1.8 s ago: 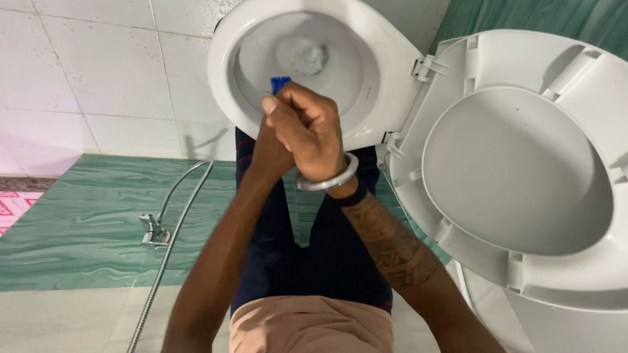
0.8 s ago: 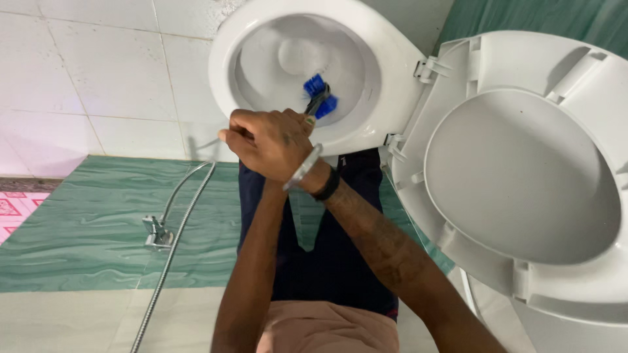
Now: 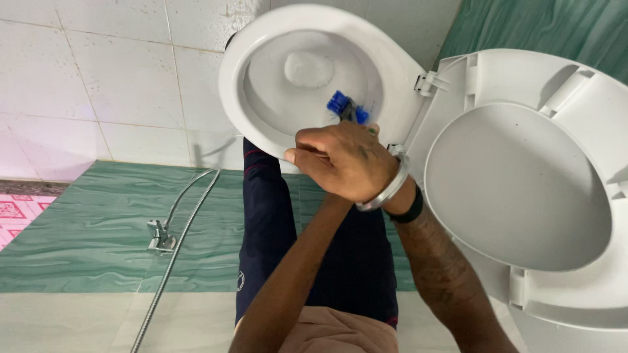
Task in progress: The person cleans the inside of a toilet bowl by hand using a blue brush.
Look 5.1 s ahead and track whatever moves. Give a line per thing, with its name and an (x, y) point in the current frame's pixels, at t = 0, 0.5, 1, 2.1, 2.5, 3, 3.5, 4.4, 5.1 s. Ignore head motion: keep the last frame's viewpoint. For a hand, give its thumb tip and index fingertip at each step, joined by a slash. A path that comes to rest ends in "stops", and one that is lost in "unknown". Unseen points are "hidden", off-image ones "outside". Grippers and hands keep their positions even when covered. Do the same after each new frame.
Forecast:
blue-bristled toilet brush with black handle: (348, 116) (357, 105) (277, 75) (305, 101) (377, 82) (333, 74) (297, 145) (295, 164) (188, 127)
left hand: (361, 134)/(369, 129) (400, 148)/(391, 137) (288, 81)/(274, 78) (336, 96)/(326, 90) (435, 99)/(434, 66) (401, 74)/(376, 52) (355, 182)/(354, 172) (341, 219)/(337, 209) (191, 147)/(205, 122)
right hand: (284, 157)/(303, 167) (369, 155)/(360, 168) (259, 34)/(260, 51) (336, 94)/(350, 110) (497, 101)/(453, 128) (440, 117)/(417, 141) (407, 185)/(384, 192) (304, 250)/(306, 252) (100, 199)/(141, 192)

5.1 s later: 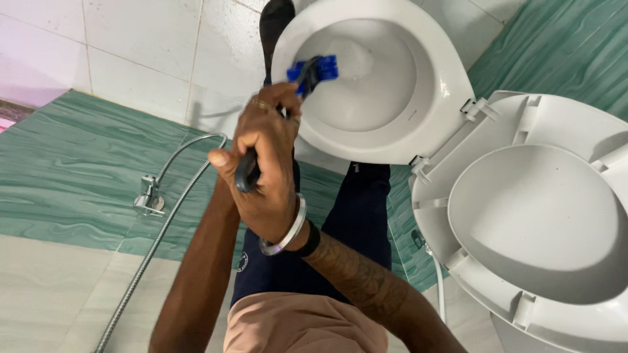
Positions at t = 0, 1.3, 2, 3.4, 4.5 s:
blue-bristled toilet brush with black handle: (298, 92) (448, 119) (442, 152) (367, 109) (365, 77)
left hand: (282, 112)/(295, 88) (479, 147)/(501, 139) (453, 166)/(463, 135) (368, 130)/(377, 120) (365, 100)/(361, 89)
right hand: (203, 154)/(239, 154) (564, 156)/(546, 165) (579, 164)/(533, 176) (337, 168)/(350, 168) (368, 100)/(377, 101)

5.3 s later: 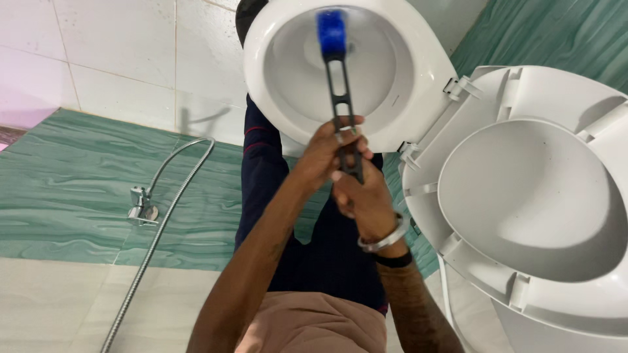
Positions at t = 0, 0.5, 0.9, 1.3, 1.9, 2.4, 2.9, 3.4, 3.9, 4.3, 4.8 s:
blue-bristled toilet brush with black handle: (341, 98) (347, 114) (385, 113) (354, 69) (378, 137) (380, 116) (378, 142) (345, 134) (337, 139) (384, 143) (355, 75)
left hand: (351, 133)/(360, 123) (360, 145)/(359, 139) (397, 148)/(390, 142) (350, 77)/(362, 94) (401, 170)/(374, 143) (380, 156)/(374, 133) (398, 169)/(412, 174) (367, 166)/(373, 167) (362, 174)/(370, 166) (393, 157)/(414, 149) (358, 81)/(370, 83)
right hand: (337, 173)/(338, 174) (328, 193)/(336, 183) (370, 182)/(367, 177) (343, 98)/(345, 102) (398, 200)/(377, 213) (362, 196)/(361, 191) (417, 209)/(416, 203) (377, 207)/(378, 180) (385, 218)/(380, 188) (406, 192)/(411, 182) (365, 105)/(372, 100)

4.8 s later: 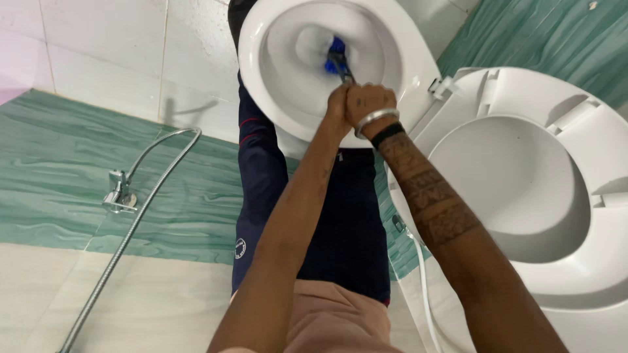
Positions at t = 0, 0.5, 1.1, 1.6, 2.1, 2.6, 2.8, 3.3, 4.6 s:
blue-bristled toilet brush with black handle: (344, 74) (375, 108) (330, 84) (326, 79) (329, 78) (328, 87) (323, 93) (375, 115) (369, 113)
left hand: (346, 81)/(357, 83) (389, 129)/(402, 136) (344, 116)/(346, 113) (324, 105)/(328, 110) (329, 104)/(333, 110) (324, 119)/(327, 124) (321, 124)/(317, 132) (373, 144)/(369, 136) (347, 125)/(338, 128)
right hand: (353, 100)/(360, 97) (406, 160)/(407, 133) (339, 151)/(336, 135) (325, 136)/(330, 129) (322, 133)/(331, 119) (313, 140)/(323, 128) (300, 148)/(300, 141) (357, 155)/(350, 148) (339, 124)/(331, 113)

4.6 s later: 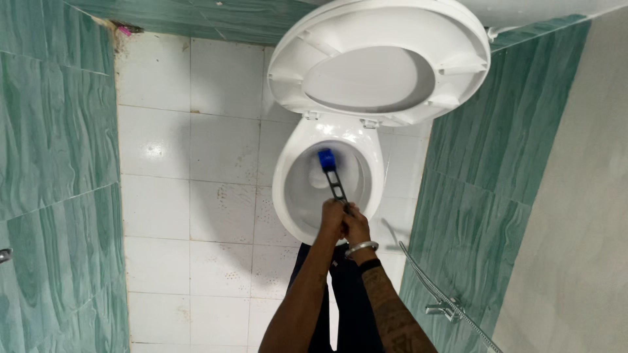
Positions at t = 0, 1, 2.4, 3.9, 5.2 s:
blue-bristled toilet brush with black handle: (335, 183) (350, 181) (325, 185) (333, 239) (345, 208)
left hand: (344, 202)/(350, 202) (357, 204)/(350, 205) (321, 206)/(318, 208) (315, 239)/(326, 235) (335, 204)/(335, 202)
right hand: (343, 211)/(340, 211) (359, 210)/(351, 204) (314, 224)/(319, 222) (304, 257)/(309, 265) (332, 205)/(335, 213)

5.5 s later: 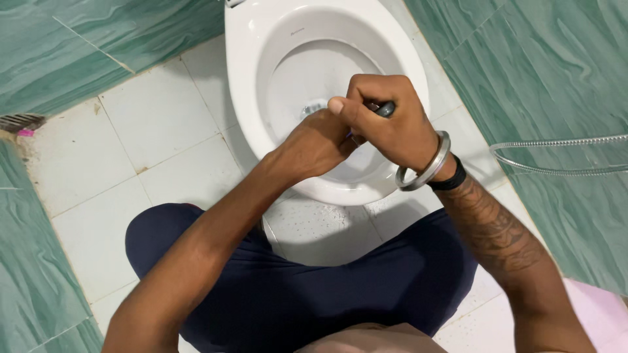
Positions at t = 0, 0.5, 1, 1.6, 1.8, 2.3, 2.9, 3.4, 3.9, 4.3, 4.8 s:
blue-bristled toilet brush with black handle: (378, 110) (405, 113) (407, 119) (426, 103) (367, 106) (391, 109) (342, 100) (332, 130) (359, 130) (412, 144) (360, 135)
left hand: (362, 137)/(352, 136) (379, 149)/(375, 142) (382, 132)/(376, 134) (398, 148)/(395, 145) (386, 121)/(384, 124) (390, 138)/(383, 133) (371, 116)/(361, 77) (365, 145)/(345, 140) (388, 142)/(377, 127) (410, 144)/(411, 138) (395, 138)/(385, 142)
right hand: (343, 101)/(364, 123) (360, 112)/(389, 141) (359, 112)/(388, 143) (353, 116)/(394, 153) (330, 90)/(370, 131) (325, 86)/(366, 133) (424, 38)/(398, 86) (352, 63)/(353, 103) (422, 79)/(384, 107) (346, 167)/(398, 184) (345, 125)/(350, 140)

